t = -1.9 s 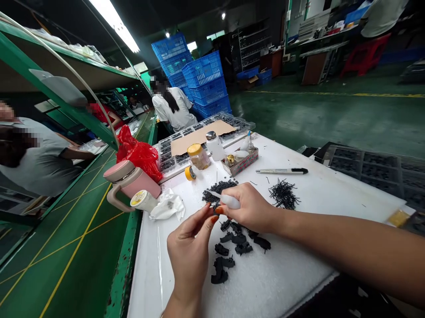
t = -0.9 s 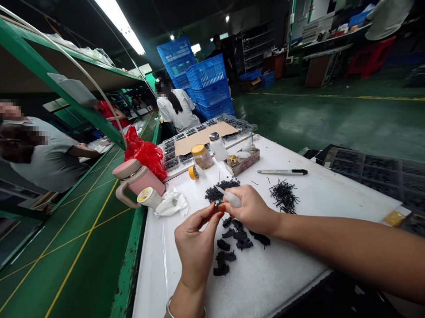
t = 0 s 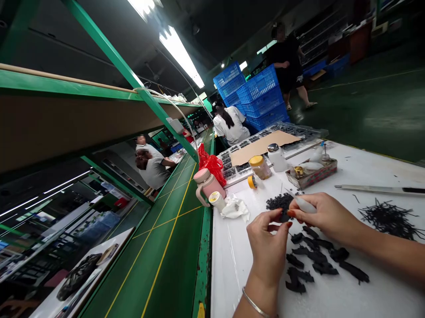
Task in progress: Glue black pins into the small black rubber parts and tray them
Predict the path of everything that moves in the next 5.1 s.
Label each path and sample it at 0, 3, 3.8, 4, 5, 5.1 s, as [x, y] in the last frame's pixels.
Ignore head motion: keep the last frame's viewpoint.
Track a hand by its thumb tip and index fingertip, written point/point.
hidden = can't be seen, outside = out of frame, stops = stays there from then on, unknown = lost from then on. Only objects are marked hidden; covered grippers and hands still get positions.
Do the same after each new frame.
white glue squeeze bottle: [305, 205] outside outside [384, 161] [313, 198] [313, 199]
small black rubber part: hidden hidden [298, 233] [298, 233] [289, 225] [284, 219]
right hand: [288, 212]/[297, 219] outside outside [368, 181]/[364, 177] [308, 205]/[310, 207] [306, 206]/[309, 208]

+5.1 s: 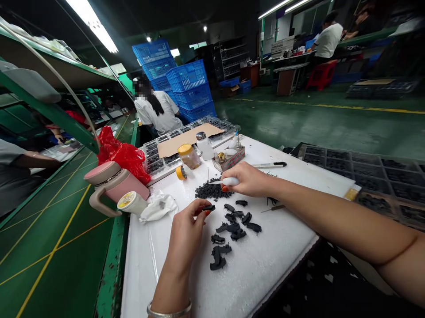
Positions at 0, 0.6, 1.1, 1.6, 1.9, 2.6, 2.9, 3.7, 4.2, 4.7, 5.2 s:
white glue squeeze bottle: [230, 182] [226, 173] [232, 175] [232, 177] [232, 177] [232, 177] [233, 165] [221, 192] [222, 194] [230, 174] [229, 173]
small black rubber part: [209, 208] [209, 202] [209, 203] [210, 203] [210, 203] [210, 203] [209, 203] [219, 207] [217, 208] [226, 186] [224, 186]
left hand: [207, 211]/[212, 207] [209, 205]/[200, 196] [209, 207]/[202, 200] [210, 208]/[204, 202] [211, 208]/[204, 202] [211, 207]/[204, 202] [210, 207]/[203, 202] [216, 210]/[212, 203] [214, 211]/[213, 200] [196, 205]/[194, 197] [205, 204]/[202, 199]
right hand: [225, 189]/[228, 191] [225, 179]/[219, 175] [227, 183]/[228, 176] [228, 186]/[227, 179] [228, 186]/[228, 179] [228, 186]/[228, 179] [229, 171]/[229, 164] [216, 200]/[214, 201] [215, 208]/[214, 205] [219, 188]/[221, 180] [221, 189]/[223, 180]

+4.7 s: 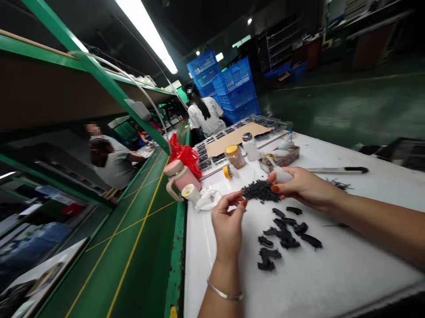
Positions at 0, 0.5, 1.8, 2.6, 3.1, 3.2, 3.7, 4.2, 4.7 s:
white glue squeeze bottle: [282, 176] [280, 175] [284, 172] [281, 184] [282, 193] [281, 195] stops
small black rubber part: [276, 188] [275, 188] [277, 185] [269, 195] [270, 197] stops
left hand: [245, 202]/[243, 194] [252, 202]/[250, 197] [259, 199]/[259, 199] [256, 200]/[249, 196] [259, 201]/[255, 200] [259, 200]/[256, 200] [261, 201]/[260, 204] stops
right hand: [269, 189]/[271, 181] [271, 190]/[272, 182] [272, 183]/[274, 178] [269, 199]/[274, 193] [276, 195]/[274, 197] [277, 195]/[272, 197] [280, 194]/[271, 197] stops

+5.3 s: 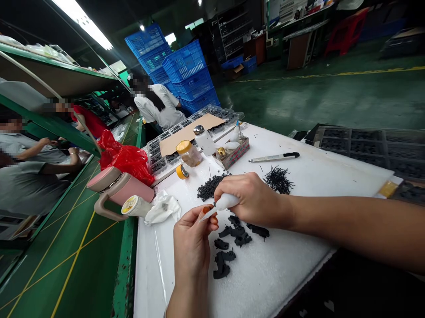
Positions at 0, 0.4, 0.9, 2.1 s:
white glue squeeze bottle: [227, 201] [228, 196] [229, 193] [225, 184]
small black rubber part: [216, 206] [216, 206] [216, 208] [210, 198]
left hand: [212, 208]/[212, 209] [210, 208]/[211, 211] [213, 211]/[208, 215] [217, 211]/[201, 196]
right hand: [229, 200]/[218, 204] [222, 203]/[220, 205] [221, 208]/[222, 207] [210, 205]/[217, 197]

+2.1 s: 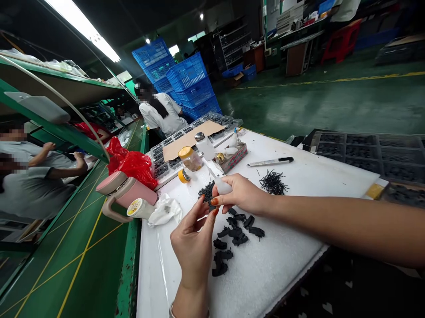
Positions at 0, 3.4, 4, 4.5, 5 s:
white glue squeeze bottle: [222, 186] [405, 115] [213, 173] [219, 180] [217, 193]
small black rubber part: [223, 232] [223, 232] [221, 238] [209, 215] [203, 218]
left hand: [215, 211]/[201, 198] [204, 215]/[202, 213] [220, 235]/[221, 233] [210, 222]/[210, 205] [199, 218]/[203, 211]
right hand: [208, 205]/[215, 199] [380, 120]/[379, 125] [206, 187]/[208, 185] [212, 191]/[213, 189] [211, 202]/[212, 202]

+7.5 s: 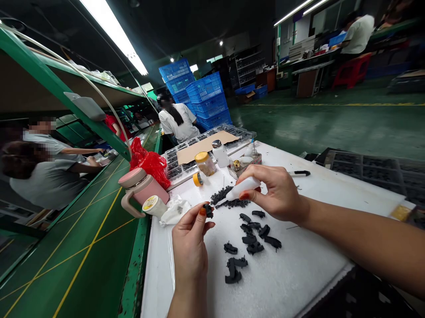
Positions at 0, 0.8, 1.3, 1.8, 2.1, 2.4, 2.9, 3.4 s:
white glue squeeze bottle: [244, 186] [244, 165] [236, 194] [233, 207] [234, 190] [239, 186] [240, 189] [242, 191]
small black rubber part: [209, 210] [207, 211] [198, 210] [191, 212] [199, 213] [212, 213] [216, 211] [218, 207]
left hand: [206, 209]/[204, 205] [204, 209]/[203, 205] [197, 207]/[194, 203] [185, 210]/[189, 204] [198, 210]/[198, 205] [212, 209]/[210, 204] [214, 210]/[213, 204] [214, 218]/[219, 209]
right hand: [239, 194]/[240, 189] [241, 171]/[245, 163] [233, 199]/[230, 201] [236, 208]/[231, 211] [221, 202]/[224, 203] [223, 199]/[224, 201] [222, 201]/[223, 204] [226, 204]/[227, 206]

